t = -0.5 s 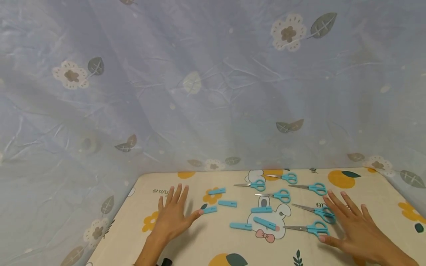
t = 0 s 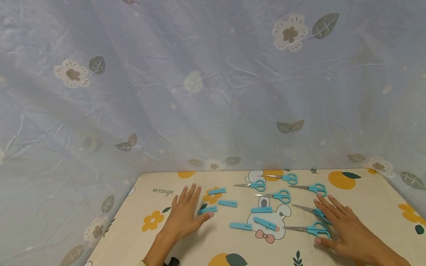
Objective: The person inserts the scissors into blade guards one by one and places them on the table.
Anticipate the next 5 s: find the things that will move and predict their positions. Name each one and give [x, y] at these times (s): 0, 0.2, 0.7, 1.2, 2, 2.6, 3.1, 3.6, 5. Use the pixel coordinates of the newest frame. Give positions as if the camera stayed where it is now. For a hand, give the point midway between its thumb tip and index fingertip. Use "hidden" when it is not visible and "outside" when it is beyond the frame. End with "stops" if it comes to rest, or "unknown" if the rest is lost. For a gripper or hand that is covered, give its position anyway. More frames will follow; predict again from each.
blue-handled scissors: [309, 230] [309, 230] [309, 230] [309, 230] [309, 230] [308, 231] [310, 231] [310, 233] [297, 231]
left hand: [206, 198] [211, 199] [222, 204] [232, 210] [242, 222] [241, 227] [240, 228] [239, 228] [245, 227]
right hand: [312, 218] [310, 220] [308, 228] [309, 230] [311, 235] [311, 235] [311, 235] [312, 234] [300, 226]

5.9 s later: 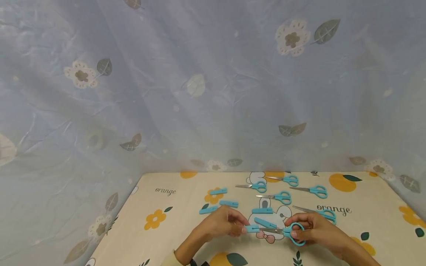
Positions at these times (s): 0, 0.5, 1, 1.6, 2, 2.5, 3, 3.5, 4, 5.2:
blue-handled scissors: [284, 232] [279, 233] [275, 234] [272, 237] [271, 238] [270, 237] [269, 238] [267, 239] stops
blue blade guard: [249, 229] [250, 232] [251, 234] [253, 237] stops
left hand: [247, 227] [247, 231] [248, 232] [249, 235] stops
right hand: [286, 227] [281, 229] [277, 229] [273, 231] [272, 232] [272, 234] [270, 234] [268, 235] stops

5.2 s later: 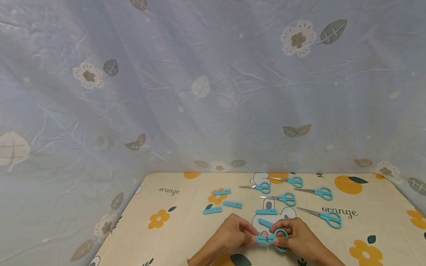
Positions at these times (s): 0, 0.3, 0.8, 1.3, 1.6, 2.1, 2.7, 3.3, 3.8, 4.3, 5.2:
blue-handled scissors: [269, 239] [268, 240] [268, 239] [268, 239] [268, 241] [268, 242] [267, 241] [265, 243] [260, 243] [251, 241] [243, 241]
blue blade guard: [258, 239] [258, 240] [258, 239] [258, 240] [259, 241] [260, 243] [260, 241] [258, 243] [253, 242] [244, 240] [235, 238]
left hand: [255, 236] [255, 237] [255, 237] [257, 237] [256, 238] [258, 240] [258, 240] [255, 240] [251, 238] [243, 237] [237, 237]
right hand: [270, 236] [269, 236] [269, 236] [268, 235] [267, 236] [268, 237] [266, 238] [264, 238] [268, 237] [272, 238] [281, 234]

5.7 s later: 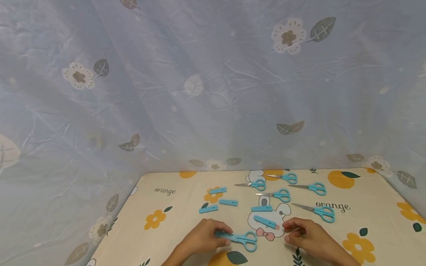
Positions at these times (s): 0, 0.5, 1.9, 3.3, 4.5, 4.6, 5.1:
left hand: [231, 238] [229, 238] [216, 216] [207, 204] [209, 204] [209, 204] [211, 209]
right hand: [281, 230] [287, 230] [298, 225] [313, 214] [315, 209] [315, 210] [317, 214]

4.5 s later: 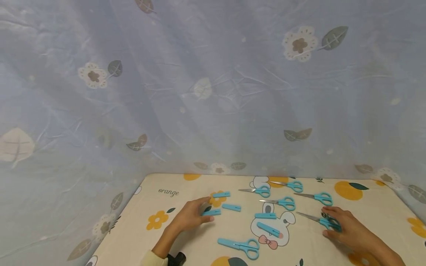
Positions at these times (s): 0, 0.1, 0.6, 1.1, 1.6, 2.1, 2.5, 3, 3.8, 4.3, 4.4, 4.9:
blue-handled scissors: [321, 220] [321, 220] [321, 221] [322, 225] [323, 226] [323, 227] [323, 226] [324, 224] [318, 228] [312, 229] [310, 229] [302, 227]
blue blade guard: [211, 213] [211, 213] [211, 213] [211, 213] [211, 217] [211, 219] [211, 221] [210, 221] [212, 221] [215, 221] [216, 221] [220, 219]
left hand: [212, 207] [212, 207] [214, 212] [213, 215] [211, 217] [210, 220] [209, 221] [208, 221] [210, 221] [213, 220] [214, 220] [218, 219]
right hand: [320, 219] [321, 220] [322, 224] [323, 229] [324, 230] [322, 230] [322, 228] [324, 224] [321, 226] [314, 227] [312, 226] [304, 225]

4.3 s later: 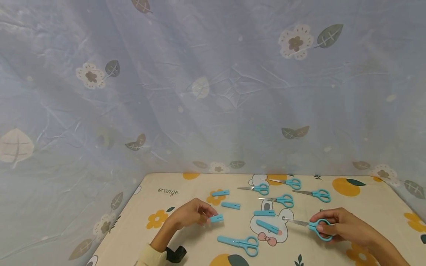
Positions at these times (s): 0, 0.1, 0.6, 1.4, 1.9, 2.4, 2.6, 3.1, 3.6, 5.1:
blue-handled scissors: [310, 225] [308, 225] [300, 224] [294, 229] [289, 231] [284, 232] [283, 231] [280, 231] [277, 231] [273, 234]
blue blade guard: [214, 219] [216, 219] [219, 217] [225, 219] [228, 220] [233, 223] [235, 224] [241, 226] [244, 228] [253, 233]
left hand: [212, 218] [213, 218] [217, 217] [222, 218] [226, 219] [230, 222] [232, 223] [238, 224] [241, 226] [249, 230]
right hand: [313, 223] [310, 223] [302, 222] [296, 227] [291, 229] [286, 230] [285, 230] [281, 229] [279, 229] [274, 230]

